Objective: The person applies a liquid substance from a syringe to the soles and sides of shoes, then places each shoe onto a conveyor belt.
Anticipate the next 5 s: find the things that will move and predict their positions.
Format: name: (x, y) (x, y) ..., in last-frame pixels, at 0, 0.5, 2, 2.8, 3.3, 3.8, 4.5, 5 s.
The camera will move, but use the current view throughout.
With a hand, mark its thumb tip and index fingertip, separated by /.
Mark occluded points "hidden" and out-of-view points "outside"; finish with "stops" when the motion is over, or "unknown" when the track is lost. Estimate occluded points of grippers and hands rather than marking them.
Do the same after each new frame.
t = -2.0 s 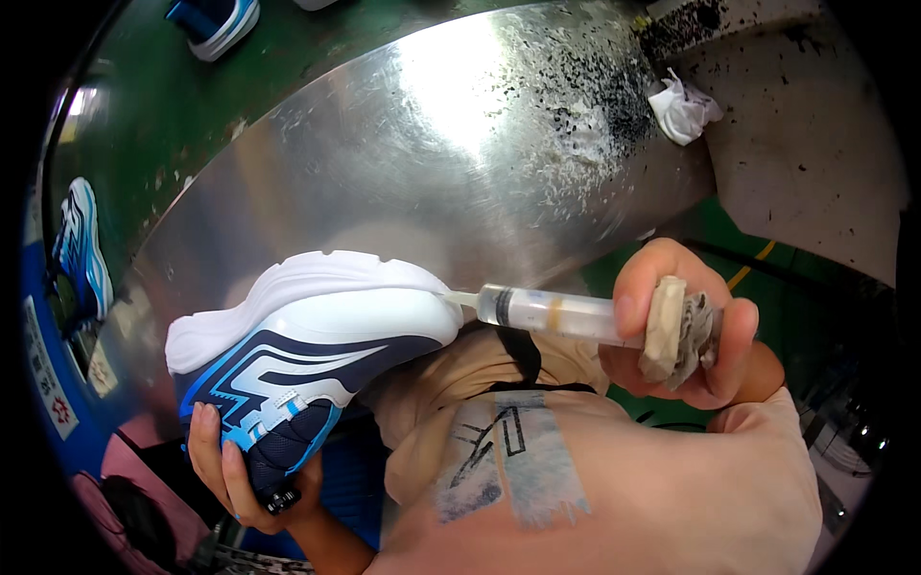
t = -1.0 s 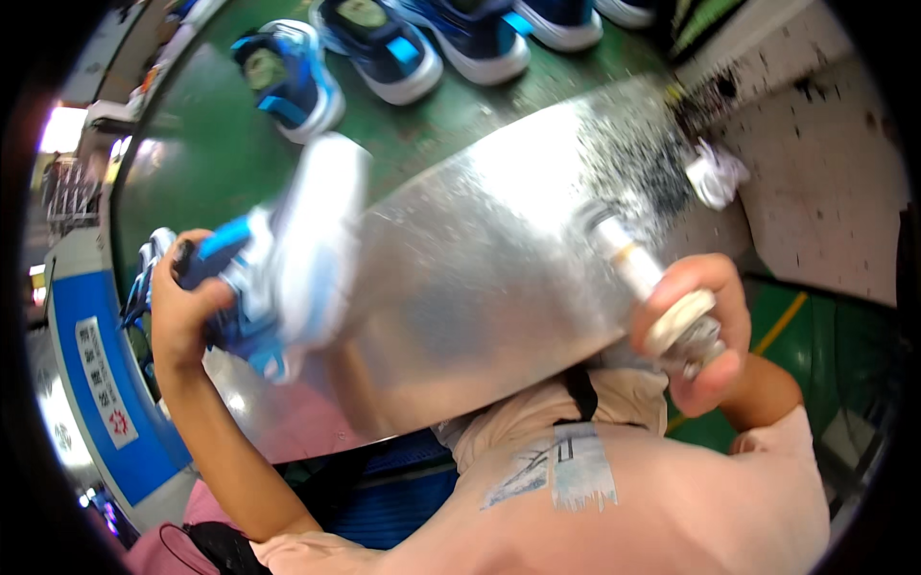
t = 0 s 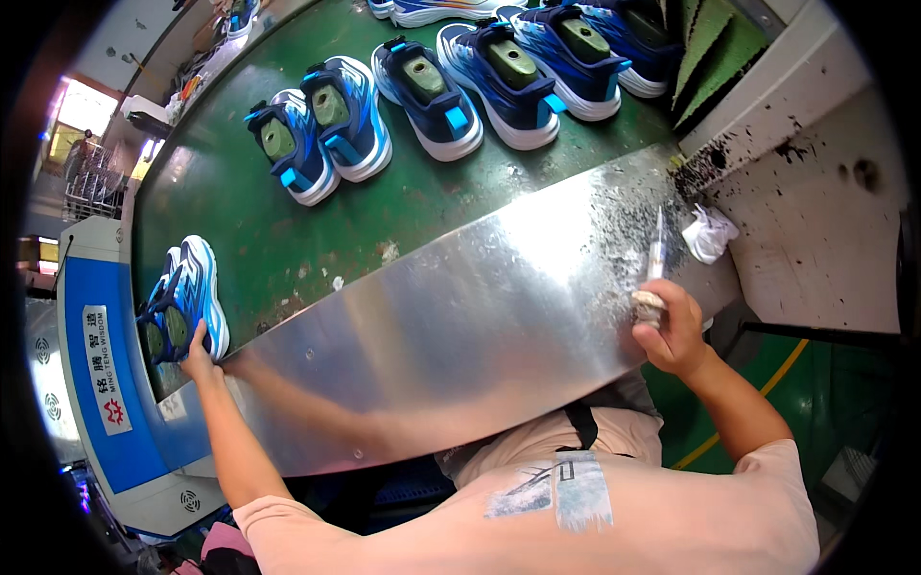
syringe with padded plunger: (655, 266) (632, 255) (405, 289) (637, 346) (639, 338) (627, 340) (610, 324) (625, 269)
blue and white sneaker: (193, 299) (336, 350) (608, 294) (500, 360) (444, 392) (425, 376) (488, 350) (514, 287)
left hand: (200, 316)/(183, 317) (379, 397)/(318, 387) (692, 398)/(682, 366) (566, 432)/(570, 409) (486, 450)/(462, 393) (431, 412)/(418, 317) (456, 321)/(409, 258) (555, 298)/(545, 225)
right hand: (634, 332)/(648, 286) (625, 285)/(630, 250) (314, 122)/(400, 256) (782, 311)/(648, 339) (756, 274)/(644, 332) (735, 313)/(624, 347) (703, 359)/(596, 332) (691, 240)/(649, 250)

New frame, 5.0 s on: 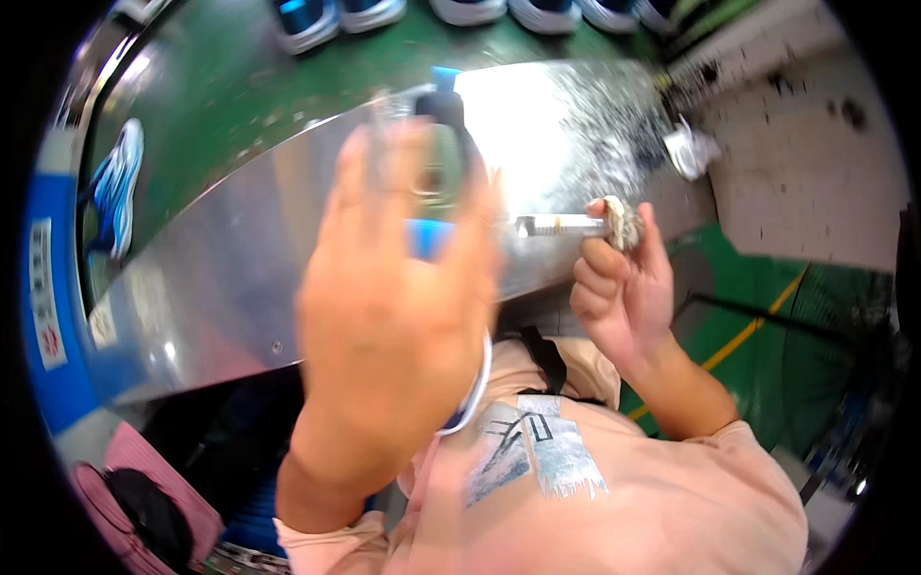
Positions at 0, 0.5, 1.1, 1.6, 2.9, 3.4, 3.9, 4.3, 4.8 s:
syringe with padded plunger: (568, 226) (383, 275) (624, 298) (592, 270) (599, 188) (554, 194) (632, 162) (651, 179) (646, 186)
blue and white sneaker: (439, 230) (418, 335) (399, 349) (388, 266) (404, 243) (395, 259) (245, 142) (297, 13) (297, 13)
blue and white sneaker: (115, 190) (115, 190) (115, 190) (115, 190) (115, 190) (115, 190) (115, 190) (115, 190) (148, 198)
left hand: (480, 244)/(477, 160) (432, 383)/(434, 396) (392, 400)/(353, 419) (325, 368)/(246, 344) (323, 366)/(257, 313) (322, 385)/(244, 333) (203, 194)/(172, 177) (245, 33)/(213, 35) (147, 231)/(129, 239)
right hand: (648, 206)/(599, 208) (399, 124)/(420, 242) (782, 260)/(651, 294) (735, 274)/(602, 277) (626, 208)/(590, 179) (651, 162)/(561, 190) (690, 212)/(628, 175) (627, 244)/(638, 204) (622, 242)/(636, 205)

